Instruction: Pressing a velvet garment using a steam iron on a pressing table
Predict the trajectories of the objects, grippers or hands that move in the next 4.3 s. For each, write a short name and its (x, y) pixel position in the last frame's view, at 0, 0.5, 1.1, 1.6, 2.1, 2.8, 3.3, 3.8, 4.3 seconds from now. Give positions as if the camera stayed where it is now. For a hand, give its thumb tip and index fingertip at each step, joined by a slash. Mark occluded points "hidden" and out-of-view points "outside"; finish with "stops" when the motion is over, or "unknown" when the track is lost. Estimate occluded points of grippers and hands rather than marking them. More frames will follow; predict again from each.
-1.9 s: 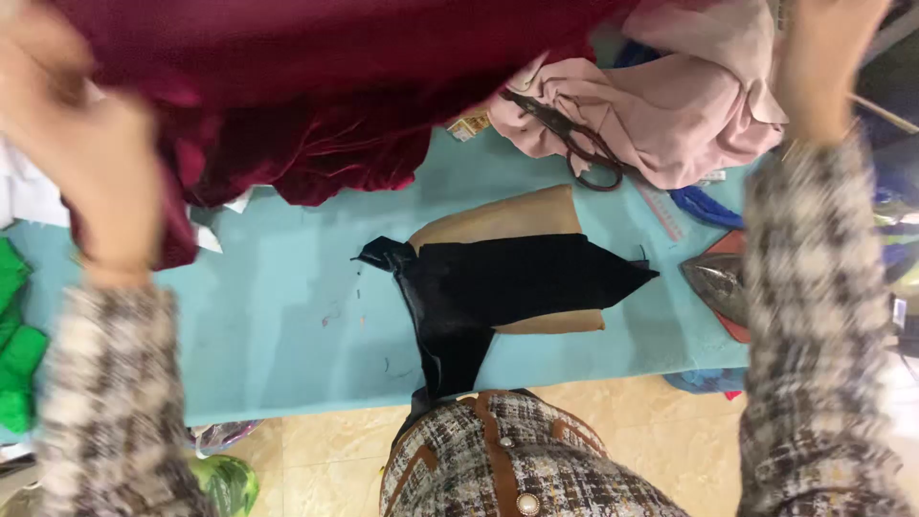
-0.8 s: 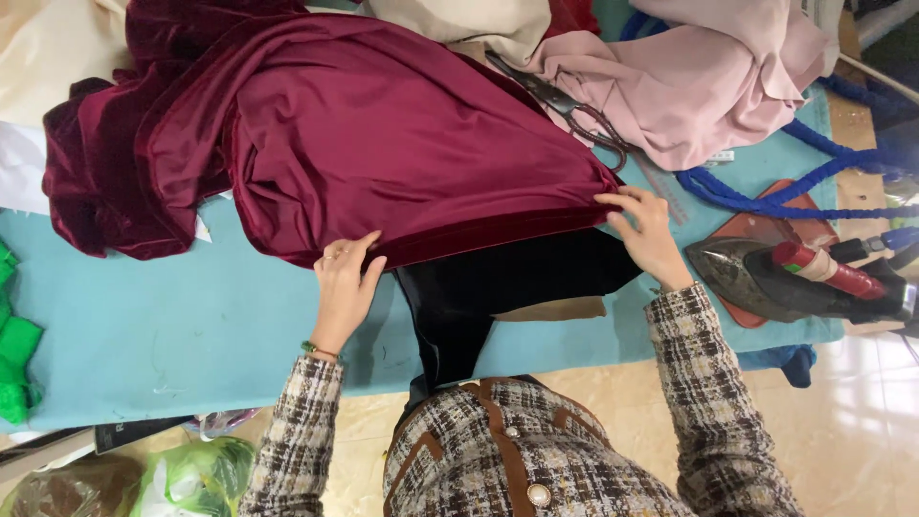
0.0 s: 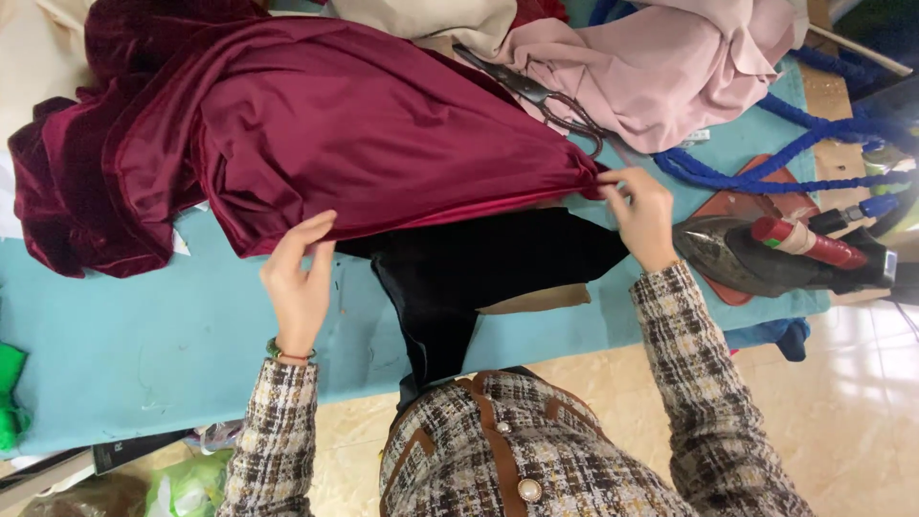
burgundy velvet garment: (302, 136) (319, 158) (308, 155) (315, 167) stops
steam iron with red handle: (775, 254) (775, 254) (775, 254) (775, 254) (773, 245) (564, 264) (510, 277) (584, 277) (454, 284)
left hand: (329, 238)/(335, 228) (350, 293)/(356, 283) (481, 290)/(471, 243) (555, 298)/(548, 246) (566, 316)/(556, 271) (488, 361)/(487, 346) (450, 375)/(450, 364) stops
right hand: (599, 191)/(596, 181) (595, 230)/(590, 226) (550, 256)/(551, 220) (745, 262)/(794, 226) (761, 252)/(750, 216) (533, 291)/(553, 250) (479, 297)/(500, 259) (558, 290)/(579, 255) (410, 301)/(435, 265)

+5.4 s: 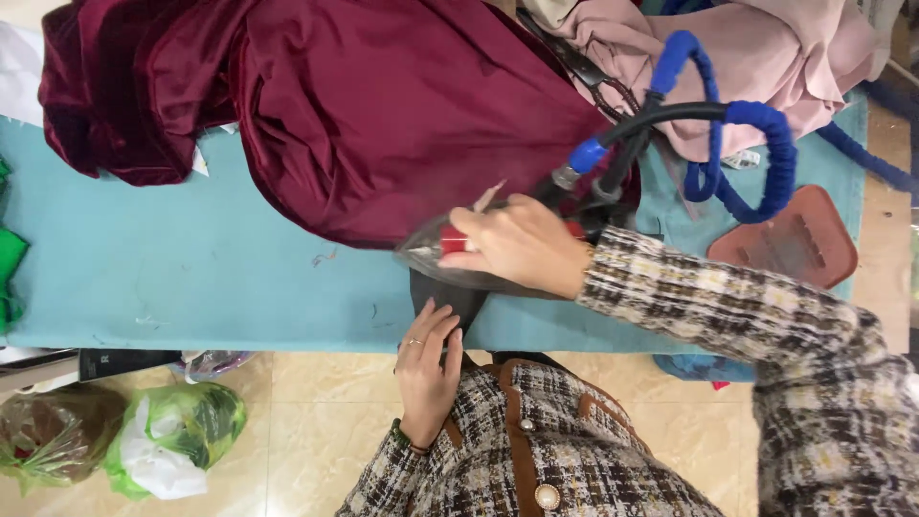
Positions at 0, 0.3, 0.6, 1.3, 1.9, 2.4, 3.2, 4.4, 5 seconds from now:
burgundy velvet garment: (345, 108) (345, 108) (345, 108) (345, 108) (340, 105) (320, 93) (344, 51) (363, 122) (354, 131)
steam iron with red handle: (505, 251) (652, 267) (780, 289) (804, 295) (804, 295) (804, 295) (804, 295) (804, 295) (787, 285)
left hand: (458, 331)/(458, 319) (472, 312)/(453, 280) (508, 284)/(488, 238) (518, 282)/(502, 236) (493, 204)/(487, 195) (367, 142)/(375, 147) (303, 40)/(287, 26) (496, 266)/(495, 229) (433, 272)/(406, 233)
right hand: (447, 264)/(474, 232) (621, 270)/(631, 257) (776, 264)/(783, 259) (629, 226)/(619, 206) (592, 70)/(607, 81) (553, 89)/(545, 79) outside (645, 221)/(655, 204) (775, 286)/(783, 253)

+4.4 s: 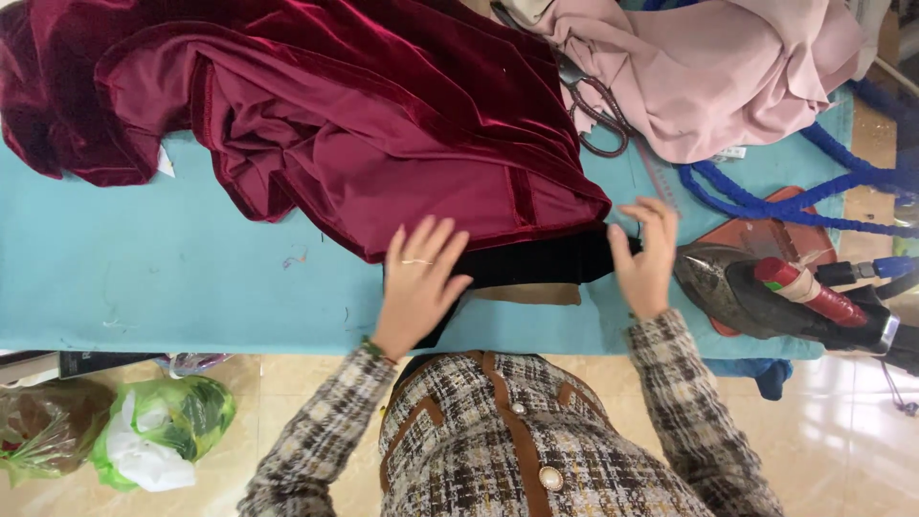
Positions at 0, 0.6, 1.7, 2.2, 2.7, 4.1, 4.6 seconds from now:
steam iron with red handle: (780, 302) (753, 293) (444, 292) (427, 279) (533, 270) (775, 295) (795, 331)
left hand: (462, 271)/(460, 233) (398, 276)/(371, 236) (373, 196)/(362, 196) (343, 212)/(334, 204) (284, 281)/(282, 278) (519, 279)/(509, 233) (559, 255)/(549, 218)
right hand: (616, 224)/(625, 208) (746, 291)/(755, 257) (475, 277)/(508, 248) (457, 266)/(486, 235) (540, 271)/(574, 241) (760, 261)/(771, 257) (555, 146)/(562, 143)

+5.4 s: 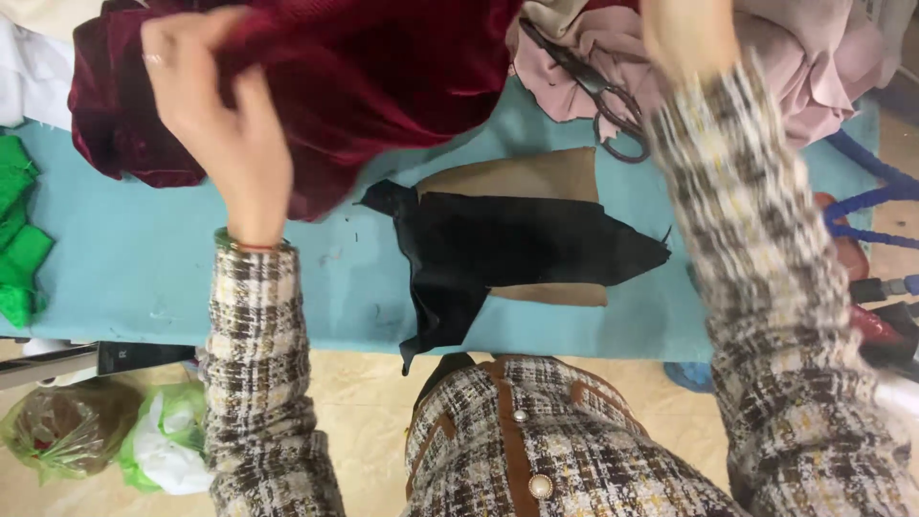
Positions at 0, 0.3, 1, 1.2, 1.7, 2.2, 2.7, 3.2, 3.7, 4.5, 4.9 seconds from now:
burgundy velvet garment: (309, 79) (338, 128) (331, 133) (336, 125) (341, 136) (354, 139) (348, 147) stops
steam iron with red handle: (854, 327) (854, 327) (854, 327) (854, 327) (854, 327) (854, 327) (854, 327) (795, 316) (725, 330) (505, 274) (474, 261)
left hand: (255, 72)/(260, 36) (399, 244)/(419, 228) (478, 276)/(471, 231) (480, 282)/(478, 244) (484, 292)/(476, 257) (499, 290)/(488, 250) (502, 284)/(481, 236) (449, 289)/(425, 247) (445, 288)/(441, 257) (423, 253)/(432, 238) (436, 198)/(441, 177)
right hand: (642, 71)/(647, 31) (620, 223)/(619, 197) (506, 183)/(512, 159) (533, 159)/(537, 158) (663, 161)/(661, 164) (670, 191)/(686, 164) (577, 222)/(585, 186) (798, 315)/(796, 277) (754, 311)/(753, 277) (543, 285)/(569, 255) (500, 278)/(528, 245)

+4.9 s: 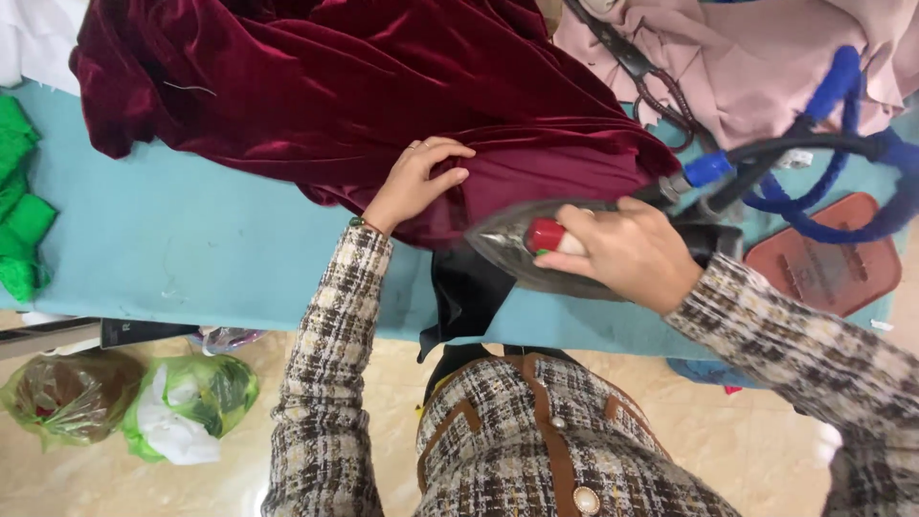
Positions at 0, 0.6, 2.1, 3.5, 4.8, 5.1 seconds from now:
burgundy velvet garment: (373, 112) (373, 112) (373, 112) (392, 108) (353, 38) (468, 43)
steam iron with red handle: (586, 248) (645, 255) (767, 296) (868, 316) stops
left hand: (470, 174)/(476, 152) (426, 263)/(424, 243) (497, 266)/(476, 225) (578, 273)/(621, 235) outside (361, 90)/(415, 73)
right hand: (542, 264)/(575, 229) (600, 271)/(640, 249) (741, 298)/(763, 283) (745, 7)/(659, 13) unknown

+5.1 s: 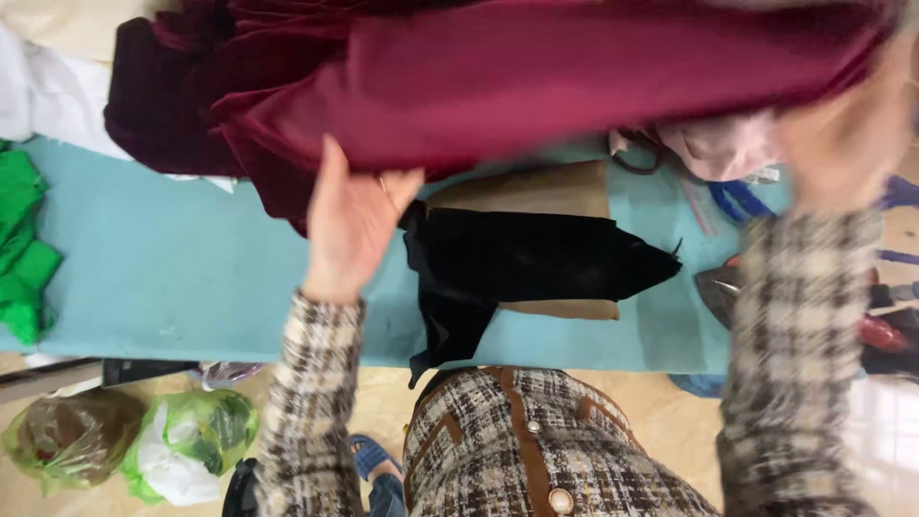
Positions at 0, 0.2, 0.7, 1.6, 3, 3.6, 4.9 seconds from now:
burgundy velvet garment: (431, 93) (394, 124) (393, 131) (388, 138) stops
steam iron with red handle: (818, 319) (818, 319) (818, 319) (818, 319) (542, 271) (623, 277) (739, 307)
left hand: (332, 141)/(382, 123) (394, 214)/(422, 197) (402, 223)/(428, 207) (434, 249)/(428, 228) (320, 273)/(288, 261) (319, 274)/(287, 260) (381, 269)/(360, 244)
right hand: (808, 53)/outside (689, 171)/(671, 174) (690, 201)/(697, 186) (677, 251)/(707, 224) (506, 280)/(530, 249) (591, 286)/(625, 264) (728, 298)/(758, 287)

